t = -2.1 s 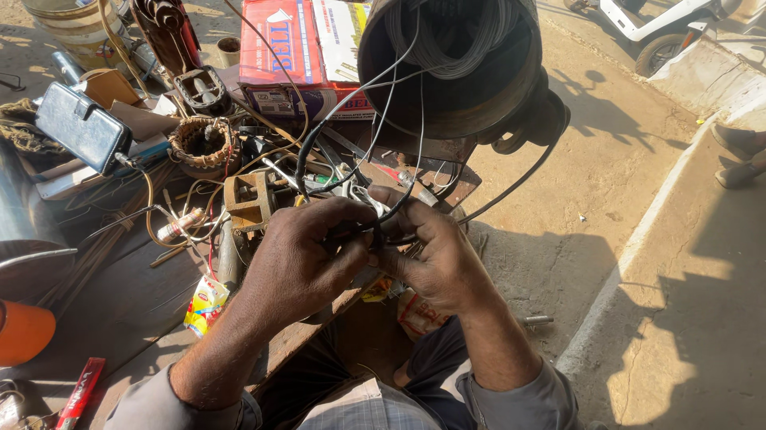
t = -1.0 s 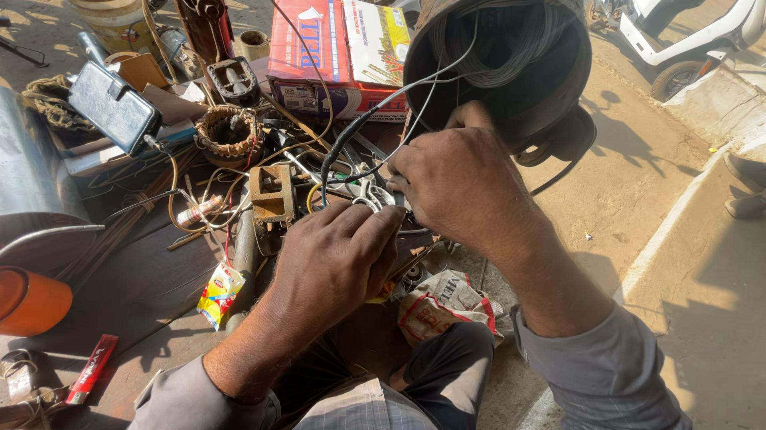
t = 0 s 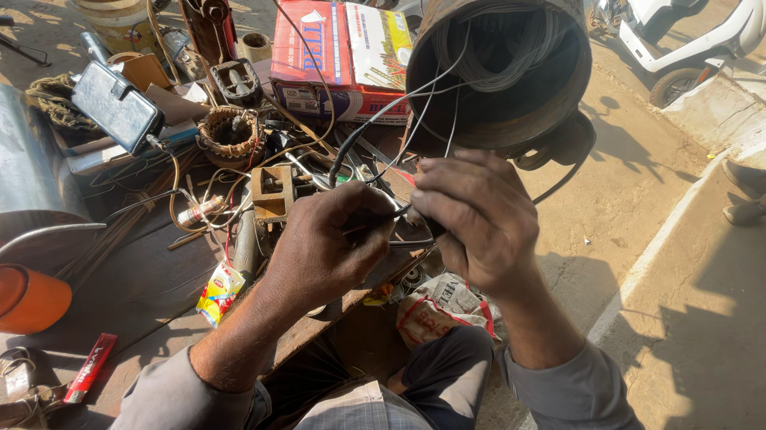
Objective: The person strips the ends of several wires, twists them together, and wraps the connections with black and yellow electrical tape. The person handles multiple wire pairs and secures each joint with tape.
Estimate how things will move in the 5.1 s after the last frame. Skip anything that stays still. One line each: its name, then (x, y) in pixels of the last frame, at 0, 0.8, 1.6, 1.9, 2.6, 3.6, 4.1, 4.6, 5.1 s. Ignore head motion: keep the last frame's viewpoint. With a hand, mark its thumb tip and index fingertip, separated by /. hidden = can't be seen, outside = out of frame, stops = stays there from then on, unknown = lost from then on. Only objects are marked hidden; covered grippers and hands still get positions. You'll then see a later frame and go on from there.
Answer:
black cable spliced to grey wires: (397, 214) (398, 207) (390, 186) (399, 202) (391, 196) (393, 194) (397, 188) (387, 189) (404, 185)
left hand: (388, 228)/(386, 218) (386, 227)/(397, 215) (386, 216)/(385, 191) (389, 222)/(396, 208) (382, 224)/(381, 201) (385, 213)/(389, 197) (389, 203)/(388, 179) (383, 202)/(391, 185) (391, 199)/(400, 186)
right hand: (412, 209)/(415, 196) (400, 196)/(404, 174) (397, 186)/(382, 159) (405, 195)/(404, 169) (393, 163)/(390, 151) (405, 198)/(407, 186) (402, 159)/(394, 143) (404, 195)/(406, 185) (433, 154)/(427, 142)

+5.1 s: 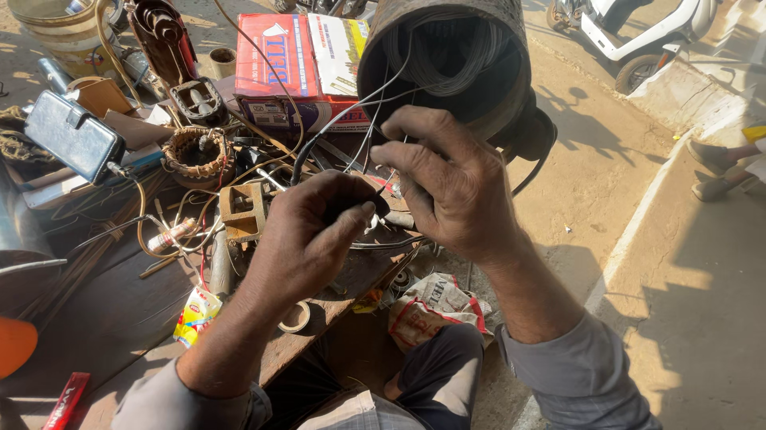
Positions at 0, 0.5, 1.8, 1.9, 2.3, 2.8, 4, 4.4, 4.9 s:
black cable spliced to grey wires: (376, 195) (370, 196) (370, 191) (371, 184) (370, 183) (371, 190) (361, 209) (362, 202) (354, 220)
left hand: (365, 209)/(373, 196) (360, 213)/(362, 203) (363, 211)/(358, 192) (367, 214)/(365, 192) (367, 201)/(362, 184) (361, 208)/(372, 189) (361, 222)/(346, 183) (354, 217)/(344, 177) (345, 241)/(341, 192)
right hand: (401, 162)/(394, 152) (391, 209)/(387, 194) (382, 161)/(385, 153) (374, 147)/(371, 144) (382, 160)/(362, 149) (381, 189)/(378, 175) (372, 195)/(367, 178) (381, 189)/(373, 177) (396, 218)/(396, 193)

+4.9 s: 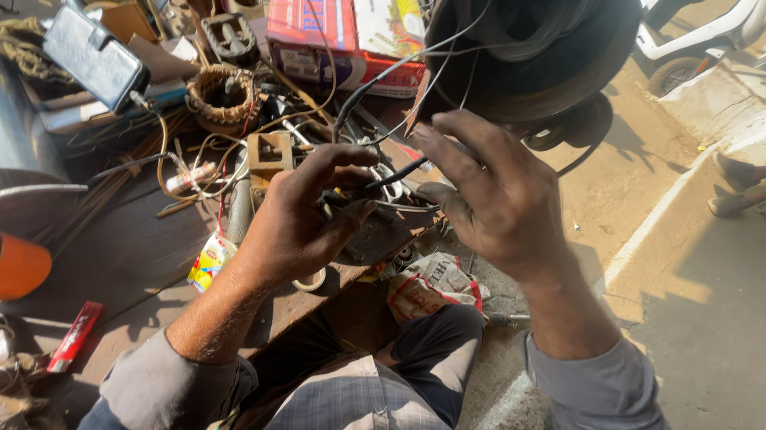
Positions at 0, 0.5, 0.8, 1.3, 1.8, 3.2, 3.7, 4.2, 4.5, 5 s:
black electrical tape roll: (309, 278) (328, 274) (339, 272) (355, 269) (378, 284) (408, 195) (392, 211) (399, 237) (395, 232) (410, 218)
black cable spliced to grey wires: (389, 179) (413, 183) (413, 183) (413, 183) (413, 183) (412, 188) (413, 196) (410, 201) stops
left hand: (371, 203)/(375, 150) (386, 205)/(381, 175) (334, 239)/(336, 224) (336, 283)/(336, 255) (346, 286)/(350, 284) (363, 213)/(364, 153) (372, 190)/(382, 162) (376, 220)/(378, 208) (374, 244)/(390, 212) (389, 228)/(380, 227)
right hand: (428, 185)/(434, 157) (314, 294)/(316, 279) (326, 295)/(330, 280) (363, 295)/(362, 282) (393, 311)/(388, 290) (413, 224)/(407, 208) (397, 236)/(389, 218) (414, 263)/(407, 248) (417, 261)/(425, 235) (410, 195)/(379, 185)

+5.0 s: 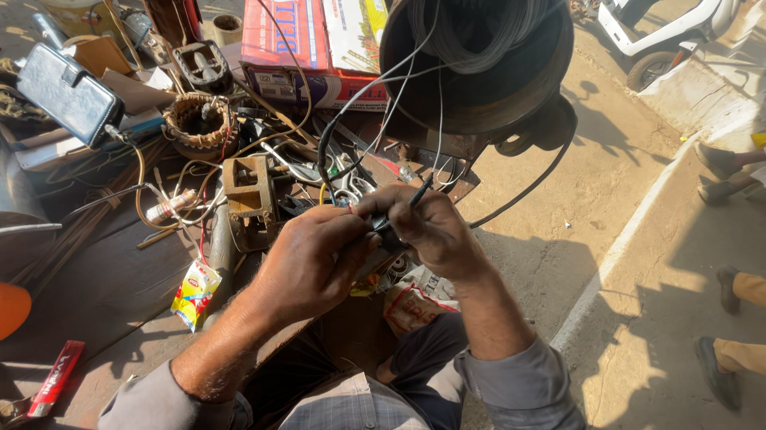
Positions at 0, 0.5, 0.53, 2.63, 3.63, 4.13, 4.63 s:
black electrical tape roll: (389, 234) (362, 254) (353, 255) (305, 222) (363, 237) (353, 178) (379, 232)
black cable spliced to grey wires: (391, 220) (373, 216) (371, 218) (326, 190) (366, 195) (369, 192) (379, 195)
left hand: (373, 244)/(364, 243) (330, 256)/(350, 214) (322, 260)/(342, 217) unknown
right hand: (390, 210)/(359, 202) (398, 254)/(376, 234) (388, 257)/(370, 235) (340, 227)/(323, 216) (364, 214)/(351, 212) (339, 194)/(352, 156) (378, 209)/(364, 204)

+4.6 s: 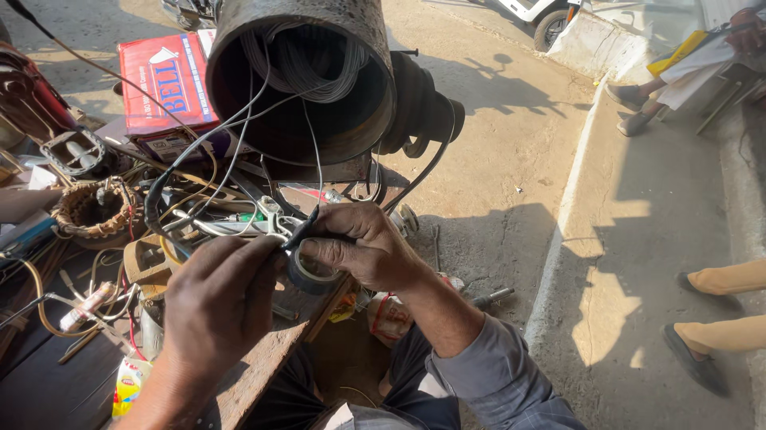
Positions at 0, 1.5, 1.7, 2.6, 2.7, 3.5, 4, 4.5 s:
black electrical tape roll: (314, 268) hidden (331, 245) (325, 237) (333, 243) (322, 238) (315, 234) (329, 235)
black cable spliced to grey wires: (297, 235) (318, 235) (314, 227) (311, 222) (311, 221) (308, 220) (295, 228) (310, 218)
left hand: (272, 262)/(273, 238) (312, 265)/(304, 257) (300, 255)/(302, 241) (306, 246)/(306, 234) (300, 244)/(300, 230) (301, 241)/(303, 228) (301, 257)/(289, 222) (302, 237)/(303, 230)
right hand: (305, 247)/(292, 245) (290, 203)/(285, 191) (330, 219)/(304, 220) (325, 209)/(302, 210) (333, 217)/(314, 216) (322, 204)/(295, 208) (349, 224)/(326, 214) (333, 209)/(311, 204)

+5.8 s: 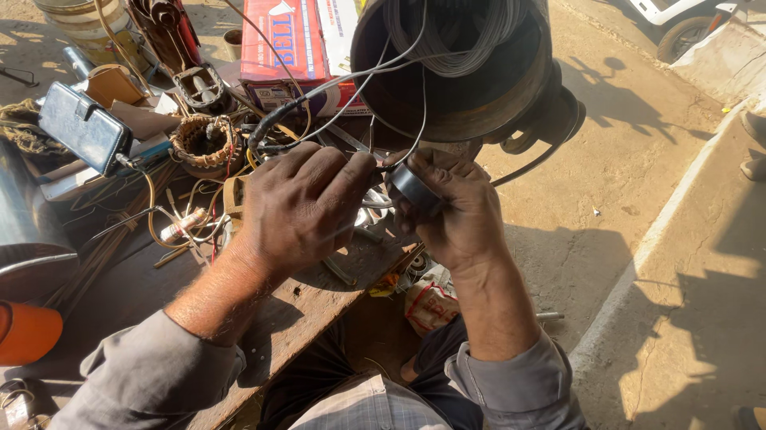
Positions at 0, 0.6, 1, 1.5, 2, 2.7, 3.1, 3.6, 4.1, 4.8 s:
black electrical tape roll: (414, 192) (397, 188) (409, 197) (390, 187) (372, 152) (388, 158) (407, 198) (394, 183) (393, 179) (390, 171)
black cable spliced to grey wires: (383, 171) (380, 178) (378, 181) (374, 180) (365, 185) (365, 179) (364, 175) (356, 173) (368, 197) (361, 193)
left hand: (362, 195)/(371, 151) (372, 199)/(373, 197) (354, 210)/(362, 168) (370, 195)/(367, 182) (371, 207)/(361, 174) (396, 193)/(374, 133) (399, 185)/(401, 168) (383, 184)/(394, 166) (392, 215)/(371, 148) (364, 209)/(359, 149)
right hand: (431, 159)/(407, 162) (411, 159)/(377, 159) (427, 164)/(405, 169) (403, 174)/(412, 204) (392, 183)/(376, 151) (398, 147)/(402, 144) (411, 168)/(401, 165) (420, 173)/(412, 154) (395, 171)/(421, 164) (401, 188)/(403, 169)

